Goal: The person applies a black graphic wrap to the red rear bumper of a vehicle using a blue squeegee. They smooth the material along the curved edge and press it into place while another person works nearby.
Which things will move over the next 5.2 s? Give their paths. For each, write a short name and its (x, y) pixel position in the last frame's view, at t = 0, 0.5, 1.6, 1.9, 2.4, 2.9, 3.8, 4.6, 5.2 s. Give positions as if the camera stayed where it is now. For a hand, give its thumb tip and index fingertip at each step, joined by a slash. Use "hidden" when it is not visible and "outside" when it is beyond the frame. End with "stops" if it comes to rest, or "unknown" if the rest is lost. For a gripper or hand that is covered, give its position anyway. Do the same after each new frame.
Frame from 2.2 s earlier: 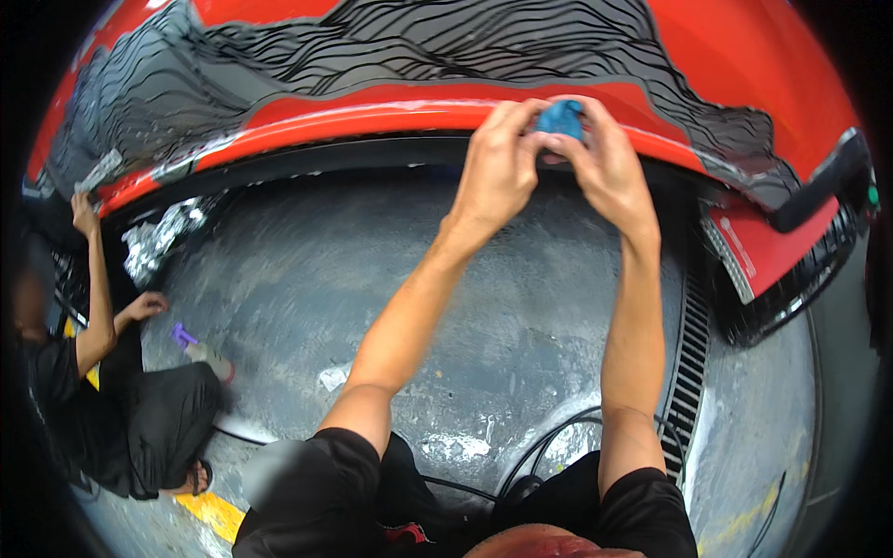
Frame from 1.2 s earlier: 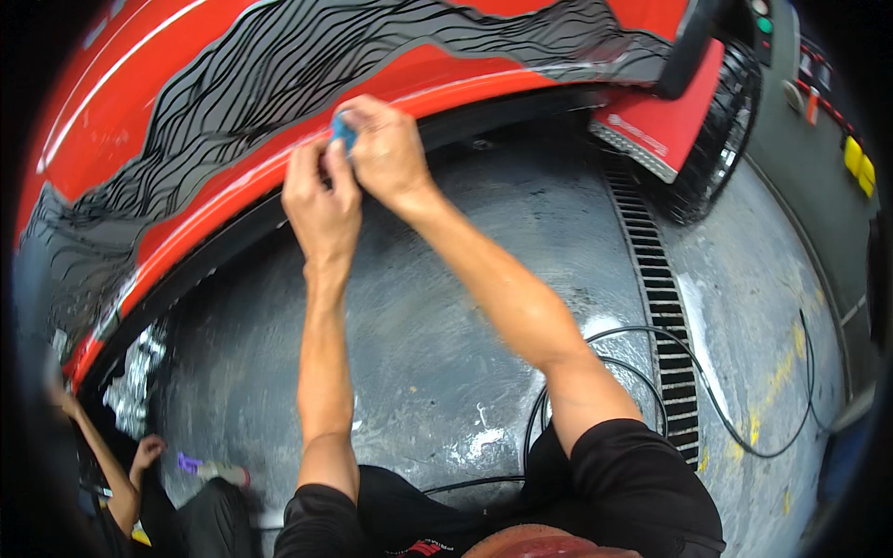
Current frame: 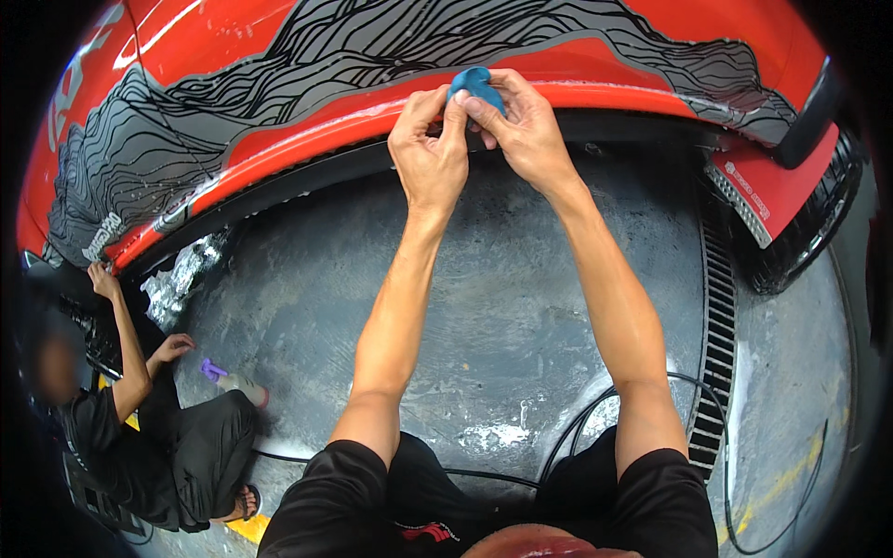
blue clay bar: (476, 89) (611, 61) (583, 46) (607, 45) (647, 81) (623, 57) (497, 71) (463, 79) (424, 90)
left hand: (463, 95)/(458, 84) (476, 113)/(470, 85) (468, 113)/(474, 95) (468, 114)/(473, 96) (468, 112)/(472, 94) (462, 115)/(468, 96) (457, 115)/(460, 95) (402, 127)/(366, 101) (397, 131)/(372, 109)
right hand: (461, 99)/(463, 84) (604, 51)/(611, 57) (578, 33)/(592, 40) (589, 31)/(600, 40) (638, 63)/(644, 73) (606, 44)/(623, 53) (492, 68)/(509, 64) (468, 79)/(461, 67) (438, 95)/(432, 70)

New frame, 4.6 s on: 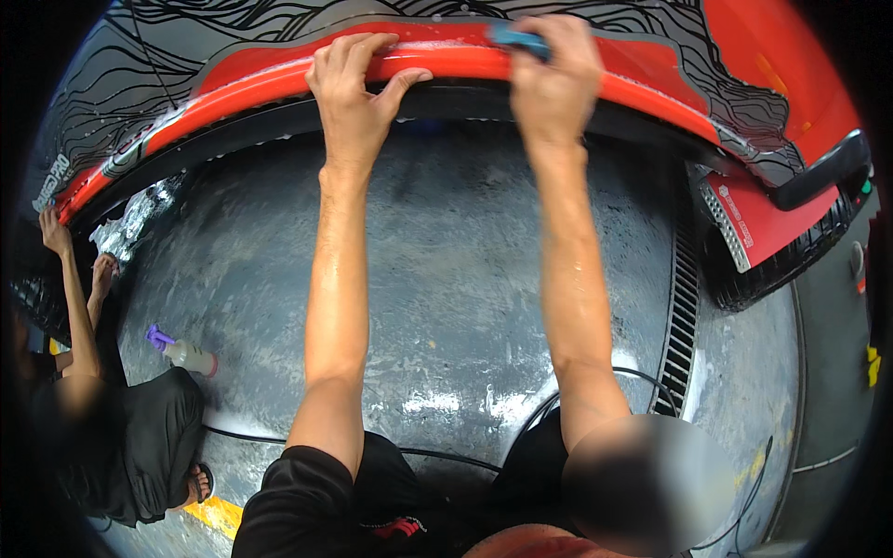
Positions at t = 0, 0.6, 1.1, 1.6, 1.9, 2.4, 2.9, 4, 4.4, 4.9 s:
blue clay bar: (519, 40) (466, 39) (347, 47) (339, 54) (678, 101) (591, 26) (546, 30) (552, 17) (584, 19) (555, 13)
left hand: (427, 76)/(394, 36) (420, 79)/(398, 47) (220, 70)/(245, 46) (196, 96)/(199, 85) (332, 39)/(245, 44) (513, 74)/(472, 6) (477, 74)/(468, 8) (477, 74)/(470, 8) (467, 76)/(466, 10) (467, 74)/(465, 10)
right hand: (524, 42)/(523, 27) (481, 50)/(482, 20) (355, 47)/(343, 31) (354, 47)/(345, 43) (672, 100)/(669, 83) (576, 16)/(591, 18) (534, 17)/(548, 26) (544, 1)/(555, 14) (568, 1)/(579, 17) outside/(574, 9)

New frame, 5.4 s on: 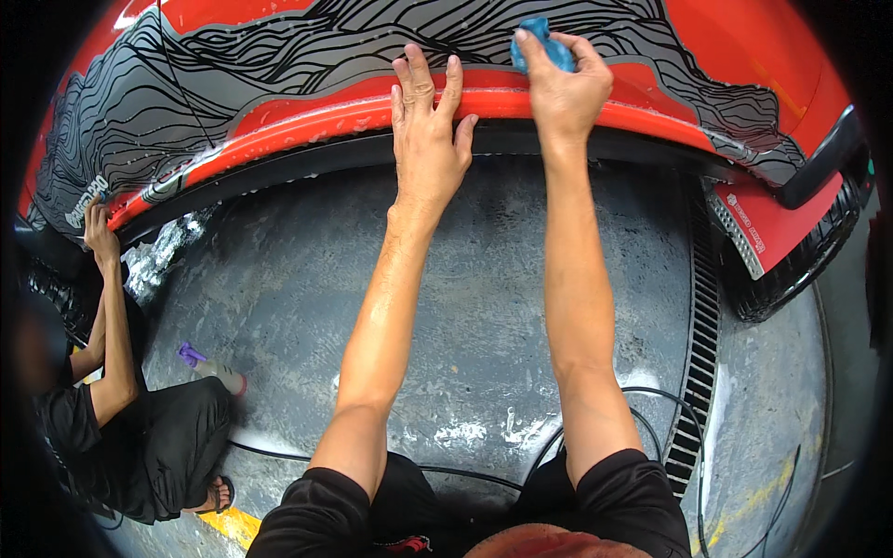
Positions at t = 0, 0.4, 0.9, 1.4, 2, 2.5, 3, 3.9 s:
blue clay bar: (539, 47) (569, 43) (569, 43) (571, 21) (531, 36) (550, 102) (578, 139) (511, 70)
right hand: (542, 29)/(556, 42) (548, 23)/(558, 35) (545, 25)/(554, 35) (545, 6)/(556, 19) (507, 22)/(523, 33) (561, 91)/(537, 83) (598, 115)/(545, 115) (508, 76)/(502, 58)

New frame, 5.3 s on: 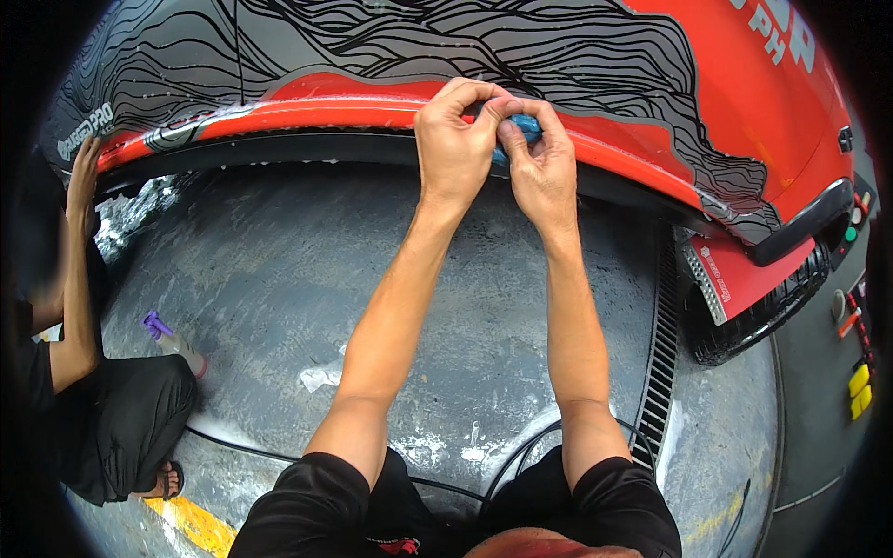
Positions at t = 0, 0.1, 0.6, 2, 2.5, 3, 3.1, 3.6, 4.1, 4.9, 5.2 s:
blue clay bar: (518, 134) (517, 131) (587, 70) (537, 65) (515, 66) (511, 57) (555, 56) (534, 45) (495, 53) (510, 64) (635, 62)
left hand: (508, 94)/(508, 94) (517, 92)/(517, 83) (470, 83)/(471, 74) (463, 98)/(461, 79) (463, 102)/(462, 81) (462, 104)/(460, 82) (462, 104)/(462, 82) (436, 97)/(433, 75) outside outside outside
right hand: (497, 120)/(497, 110) (507, 114)/(513, 103) (578, 46)/(587, 60) (538, 39)/(555, 52) (524, 39)/(542, 50) (509, 36)/(524, 44) (531, 32)/(546, 40) (512, 19)/(525, 30) (472, 31)/(486, 39) (514, 39)/(531, 50) (628, 36)/(640, 51)

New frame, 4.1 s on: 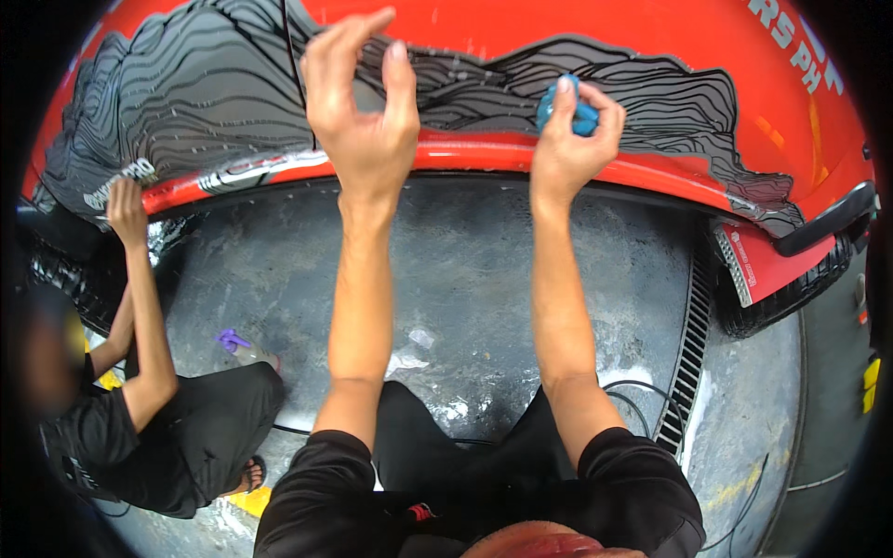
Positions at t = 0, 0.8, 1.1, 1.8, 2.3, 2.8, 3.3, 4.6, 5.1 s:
blue clay bar: (565, 109) (576, 115) (683, 104) (657, 104) (603, 103) (685, 98) (692, 104) (686, 100) (708, 116)
left hand: (397, 49)/(389, 19) outside outside outside outside outside outside stops
right hand: (542, 85)/(556, 93) (579, 90)/(593, 98) (678, 78)/(687, 90) (644, 73)/(653, 89) (607, 70)/(619, 80) (694, 82)/(717, 78) (696, 73)/(702, 80) (688, 70)/(694, 78) (705, 88)/(709, 96)

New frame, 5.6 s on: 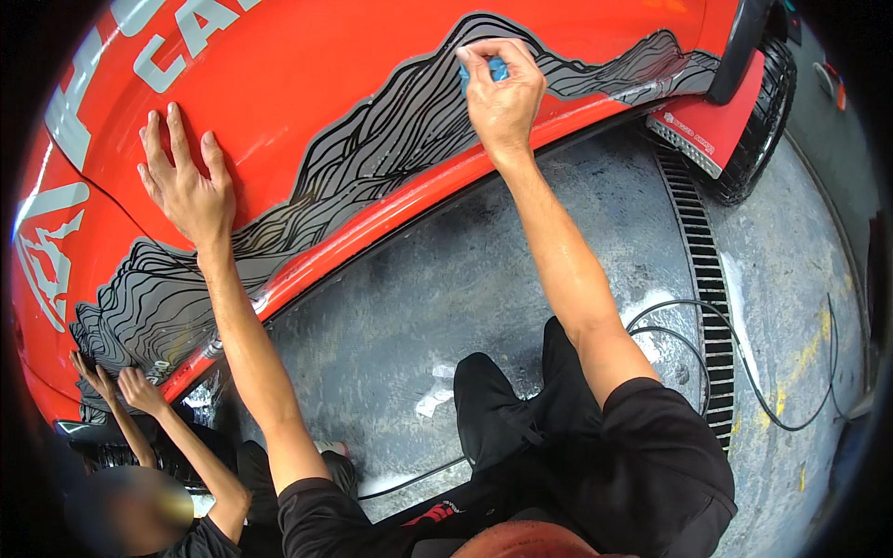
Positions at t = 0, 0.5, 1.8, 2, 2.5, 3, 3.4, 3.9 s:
blue clay bar: (481, 71) (488, 67) (534, 51) (483, 35) (536, 62) (525, 53) (528, 56) (556, 79)
right hand: (485, 39)/(492, 43) (473, 44)/(483, 50) (523, 22)/(532, 31) (477, 14)/(489, 22) (523, 33)/(529, 41) (524, 25)/(529, 34) (523, 29)/(530, 37) (552, 51)/(557, 59)

